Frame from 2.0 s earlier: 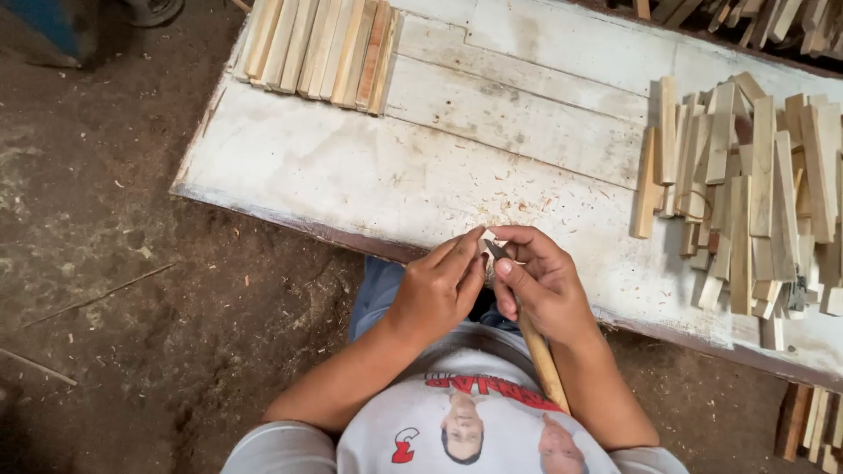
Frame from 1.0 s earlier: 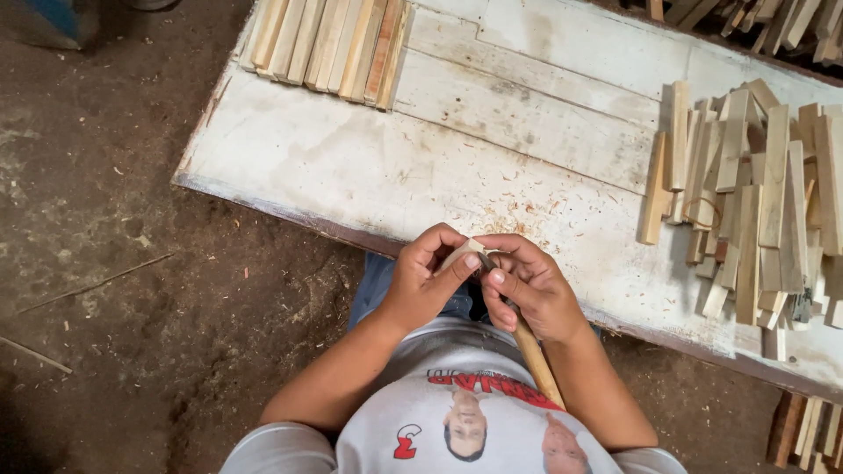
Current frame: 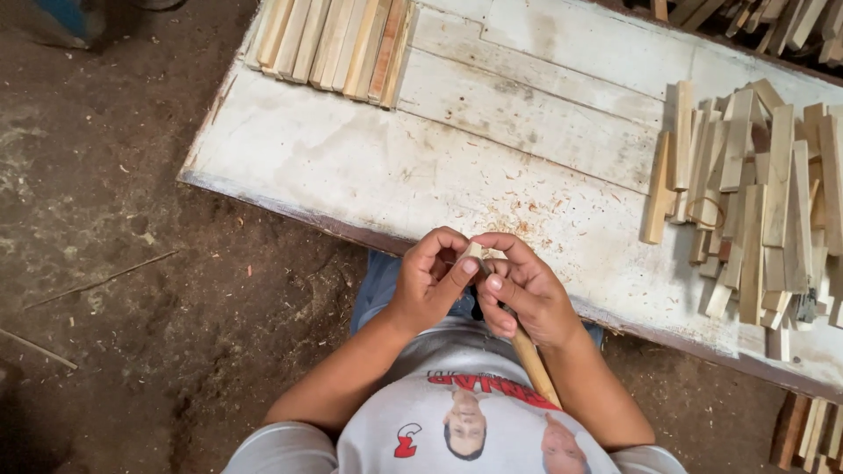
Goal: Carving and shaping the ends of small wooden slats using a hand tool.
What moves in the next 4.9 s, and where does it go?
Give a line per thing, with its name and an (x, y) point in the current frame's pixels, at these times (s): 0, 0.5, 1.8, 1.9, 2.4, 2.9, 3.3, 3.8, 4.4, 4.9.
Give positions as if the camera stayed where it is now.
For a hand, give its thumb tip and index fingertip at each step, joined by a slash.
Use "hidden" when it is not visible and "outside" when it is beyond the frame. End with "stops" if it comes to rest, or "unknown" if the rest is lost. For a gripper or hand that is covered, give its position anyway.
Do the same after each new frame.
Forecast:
carving knife with long wooden handle: (522, 341) (526, 326) (518, 332) (518, 331) (525, 314) (462, 107) (400, 82) (581, 264) (673, 388) (589, 341)
pale wooden slat: (461, 263) (466, 270) (449, 260) (449, 259) (445, 283) (375, 50) (328, 27) hidden hidden hidden
pale wooden slat with a dark end: (682, 134) (682, 134) (682, 134) (682, 134) (682, 134) (682, 134) (682, 134) (682, 134) (647, 135) (516, 231)
left hand: (471, 258)/(468, 258) (476, 264)/(478, 269) (464, 242)/(461, 262) (461, 243)/(460, 266) (465, 255)/(465, 218) (365, 99)/(354, 89) (327, 74)/(312, 75) (494, 138)/(498, 115) (671, 170)/(662, 177) (534, 232)/(536, 206)
right hand: (489, 280)/(477, 244) (502, 257)/(490, 234) (486, 267)/(474, 241) (486, 263)/(472, 239) (473, 249)/(477, 205) outside outside (538, 174)/(522, 152) (726, 313)/(689, 278) (576, 271)/(569, 225)

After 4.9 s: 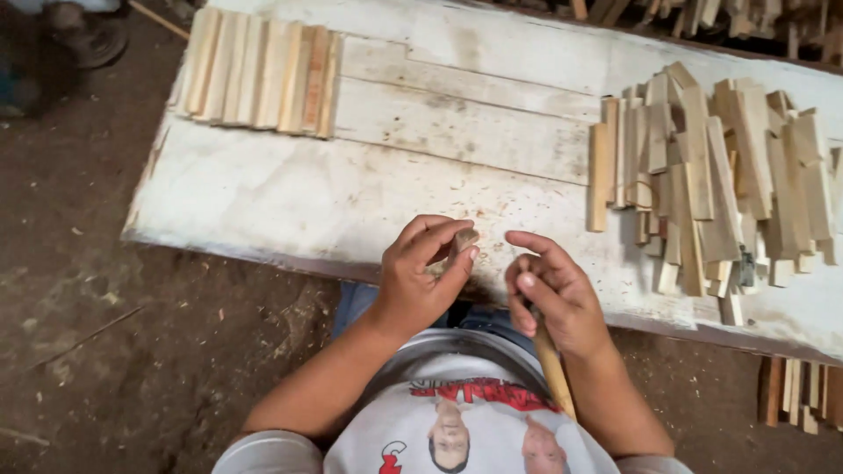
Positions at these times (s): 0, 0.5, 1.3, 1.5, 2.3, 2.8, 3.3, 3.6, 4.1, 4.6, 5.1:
carving knife with long wooden handle: (544, 346) (502, 354) (522, 360) (505, 358) (494, 363) (511, 344) (485, 360) (487, 355) (497, 348) (518, 348) (506, 339)
pale wooden slat with a dark end: (456, 250) (436, 270) (443, 287) (443, 280) (430, 283) (426, 293) (418, 289) (418, 287) (422, 304) (409, 281) (420, 281)
left hand: (474, 248)/(471, 224) (441, 268)/(449, 242) (464, 285)/(459, 258) (453, 281)/(456, 252) (441, 279)/(436, 272) (436, 290)/(434, 282) (417, 276)/(428, 275) (419, 271)/(431, 276) (417, 283)/(439, 293) (336, 257)/(371, 250) (437, 277)/(445, 270)
right hand: (522, 279)/(510, 235) (468, 288)/(460, 247) (495, 282)/(482, 253) (471, 290)/(462, 257) (459, 300)/(448, 264) (483, 270)/(470, 245) (449, 301)/(434, 270) (453, 295)/(438, 270) (466, 279)/(453, 249) (482, 274)/(477, 248) (472, 258)/(462, 228)

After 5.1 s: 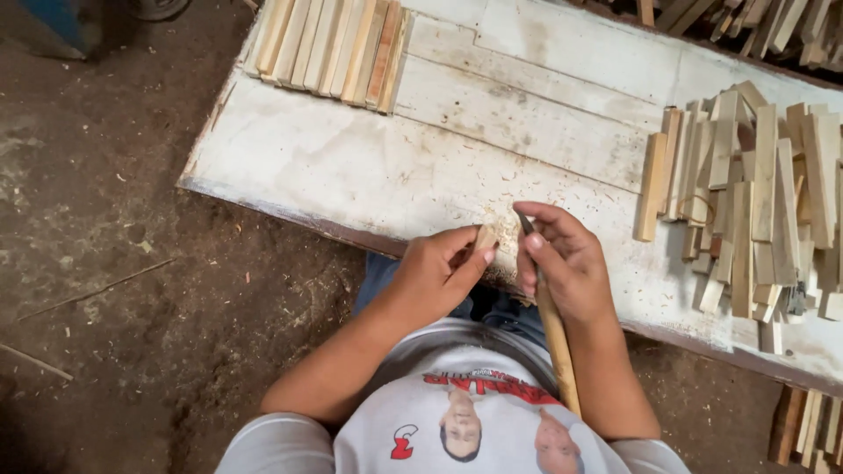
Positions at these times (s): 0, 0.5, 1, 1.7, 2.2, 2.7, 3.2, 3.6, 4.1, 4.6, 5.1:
carving knife with long wooden handle: (552, 323) (531, 334) (544, 327) (536, 333) (521, 338) (522, 335) (519, 337) (528, 339) (516, 337) (522, 330) (512, 339)
pale wooden slat with a dark end: (473, 254) (480, 253) (471, 253) (458, 253) (456, 258) (451, 256) (450, 262) (451, 264) (449, 264) (457, 276) (445, 273)
left hand: (489, 253)/(497, 248) (487, 256)/(487, 228) (488, 255)/(488, 224) (467, 245)/(475, 252) (473, 252)/(468, 253) (468, 248)/(463, 251) (467, 256)/(459, 251) (464, 255)/(464, 255) (459, 258)/(454, 255) (468, 270)/(463, 269) (445, 246)/(458, 261)
right hand: (527, 238)/(519, 209) (497, 265)/(494, 228) (521, 255)/(515, 220) (511, 266)/(496, 231) (487, 276)/(477, 239) (491, 272)/(478, 241) (486, 276)/(472, 242) (499, 273)/(480, 229) (479, 276)/(466, 248) (494, 261)/(481, 239) (477, 275)/(465, 245)

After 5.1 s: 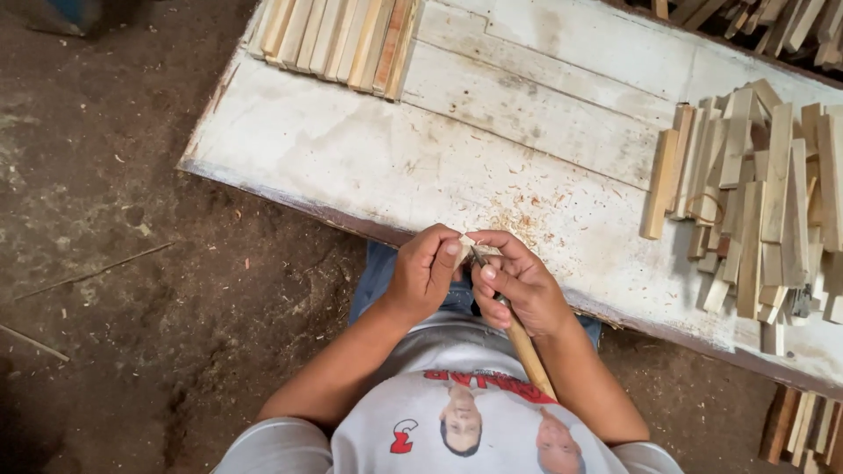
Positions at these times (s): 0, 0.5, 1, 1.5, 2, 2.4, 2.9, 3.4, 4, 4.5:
carving knife with long wooden handle: (516, 334) (519, 332) (524, 314) (481, 116) (411, 69) (574, 169) (673, 386) (664, 383) (562, 339) (562, 343)
pale wooden slat with a dark end: (450, 266) (436, 292) (457, 262) (391, 67) (347, 30) hidden hidden hidden hidden hidden
golden tan wooden slat: (660, 184) (660, 184) (660, 184) (660, 184) (660, 184) (661, 183) (663, 181) (649, 210) (516, 248) (504, 268)
left hand: (451, 239)/(464, 254) (456, 237)/(470, 258) (473, 263)/(469, 239) (381, 122)/(369, 105) (347, 70)/(332, 70) (364, 65)/(335, 60) (663, 208)/(660, 207) (659, 223)/(682, 201) (522, 253)/(533, 222) (517, 273)/(523, 247)
right hand: (483, 269)/(471, 238) (487, 268)/(476, 233) (475, 253)/(480, 204) (413, 2)/outside outside (503, 63)/(504, 8) (716, 315)/(699, 280) (696, 309)/(681, 274) (541, 270)/(536, 233) (543, 263)/(534, 237)

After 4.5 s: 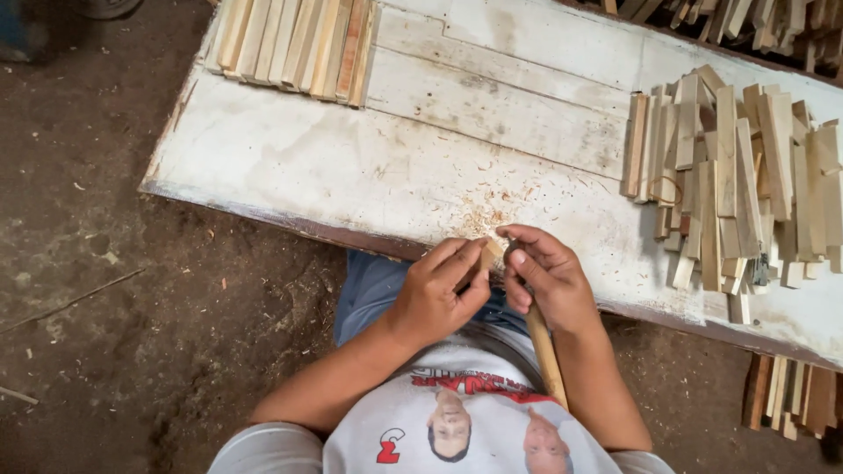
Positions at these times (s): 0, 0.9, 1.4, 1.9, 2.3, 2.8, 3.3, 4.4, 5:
carving knife with long wooden handle: (539, 333) (513, 338) (516, 332) (502, 335) (505, 332) (506, 334) (508, 327) (525, 316) (566, 309)
golden tan wooden slat: (477, 265) (452, 267) (453, 272) (441, 265) (439, 261) (447, 261) (451, 254) (445, 278) (481, 280)
left hand: (489, 268)/(492, 242) (464, 264)/(459, 264) (464, 271)/(458, 264) (451, 257)/(455, 263) (452, 250)/(451, 264) (456, 253)/(454, 253) (449, 246)/(459, 245) (436, 257)/(459, 276) (437, 290)/(464, 267)
right hand: (515, 256)/(503, 232) (482, 278)/(469, 252) (487, 267)/(475, 245) (471, 281)/(459, 248) (471, 271)/(459, 246) (474, 272)/(464, 240) (476, 271)/(465, 236) (502, 249)/(492, 228) (532, 234)/(539, 199)

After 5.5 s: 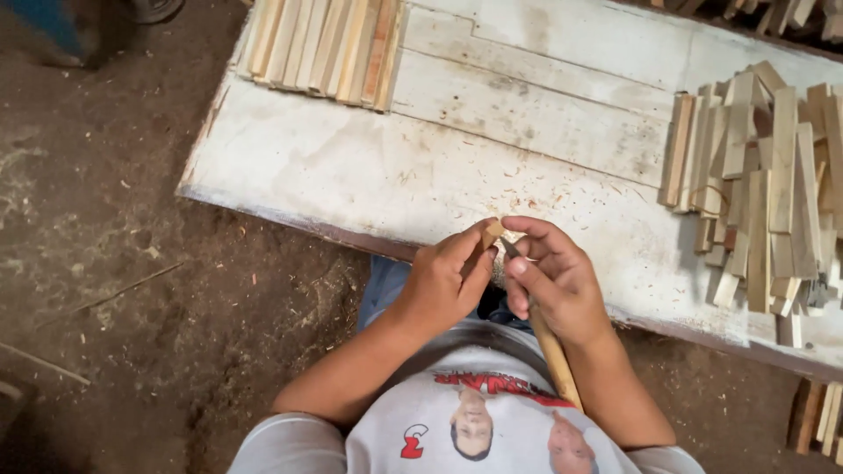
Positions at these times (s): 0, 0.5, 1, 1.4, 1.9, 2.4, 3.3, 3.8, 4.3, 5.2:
carving knife with long wooden handle: (544, 332) (554, 327) (534, 334) (532, 333) (530, 336) (534, 337) (527, 337) (529, 334) (534, 335) (524, 346)
golden tan wooden slat: (481, 248) (491, 253) (472, 255) (468, 258) (467, 258) (467, 259) (470, 259) (469, 260) (464, 269) (461, 268)
left hand: (496, 252)/(497, 214) (501, 256)/(504, 230) (483, 249)/(483, 253) (484, 253)/(481, 259) (476, 251)/(472, 249) (468, 251)/(471, 250) (472, 250)/(473, 247) (473, 250)/(478, 253) (463, 262)/(468, 269) (462, 261)/(465, 255)
right hand: (513, 262)/(509, 222) (527, 246)/(517, 223) (502, 271)/(491, 237) (499, 268)/(487, 243) (496, 273)/(486, 242) (500, 272)/(487, 233) (491, 274)/(481, 240) (494, 268)/(482, 244) (500, 263)/(488, 240) (489, 282)/(476, 247)

